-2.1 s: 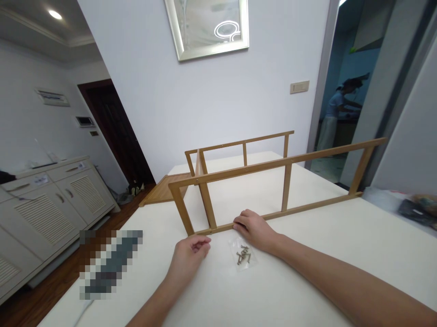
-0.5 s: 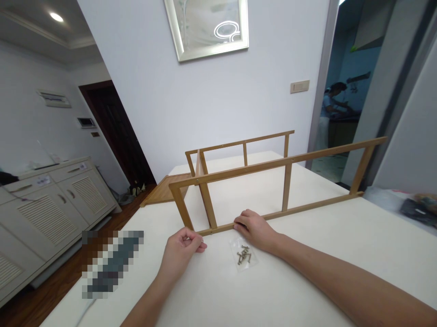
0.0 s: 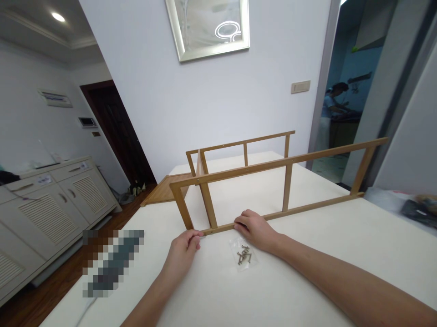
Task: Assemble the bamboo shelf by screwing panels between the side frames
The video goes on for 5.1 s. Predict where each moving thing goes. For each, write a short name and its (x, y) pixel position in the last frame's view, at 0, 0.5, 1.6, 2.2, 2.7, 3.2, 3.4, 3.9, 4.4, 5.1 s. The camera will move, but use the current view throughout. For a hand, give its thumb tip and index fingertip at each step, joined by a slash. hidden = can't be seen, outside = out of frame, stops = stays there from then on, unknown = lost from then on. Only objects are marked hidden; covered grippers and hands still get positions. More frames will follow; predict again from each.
small metal hex key: (203, 236) (209, 241) (212, 241) (212, 240) (212, 240) (212, 238) stops
left hand: (200, 234)/(203, 235) (204, 245)/(207, 251) (209, 246)/(211, 255) (207, 245)/(210, 254) (207, 245)/(209, 253) (207, 245)/(210, 247) (208, 246)/(211, 244) (209, 246)/(215, 256) (211, 247)/(220, 251) (213, 247)/(220, 249)

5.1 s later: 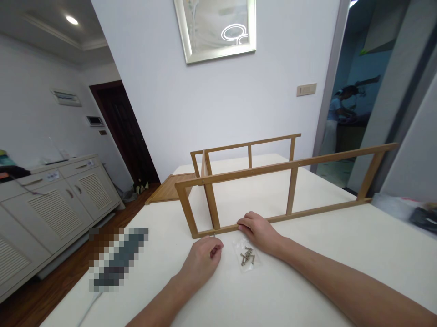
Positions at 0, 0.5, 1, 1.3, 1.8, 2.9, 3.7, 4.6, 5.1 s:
left hand: (217, 247)/(224, 250) (210, 238)/(212, 237) (209, 246)/(210, 245) (204, 244)/(211, 248) (210, 244)/(213, 254) (211, 244)/(213, 252) (209, 244)/(213, 252) (209, 243)/(210, 251) (210, 243)/(215, 247)

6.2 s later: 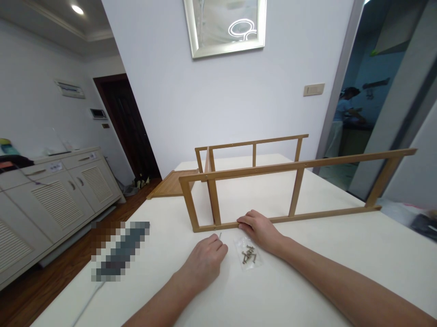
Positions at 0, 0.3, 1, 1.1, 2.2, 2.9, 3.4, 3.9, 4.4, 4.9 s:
small metal hex key: (220, 236) (212, 235) (207, 233) (207, 234) (215, 237) stops
left hand: (217, 248)/(223, 258) (213, 241)/(216, 240) (210, 234)/(208, 239) (211, 233)/(208, 238) (209, 244)/(214, 250) (209, 243)/(214, 249) (209, 242)/(214, 249) (208, 243)/(211, 240) (210, 244)/(216, 240) (217, 246)/(221, 256)

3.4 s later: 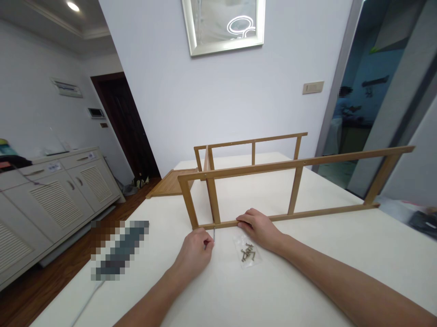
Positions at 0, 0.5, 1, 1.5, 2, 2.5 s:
left hand: (208, 240)/(213, 247) (208, 241)/(210, 238) (210, 242)/(215, 238) (217, 244)/(221, 253) (214, 240)/(220, 247) (216, 239)/(221, 243)

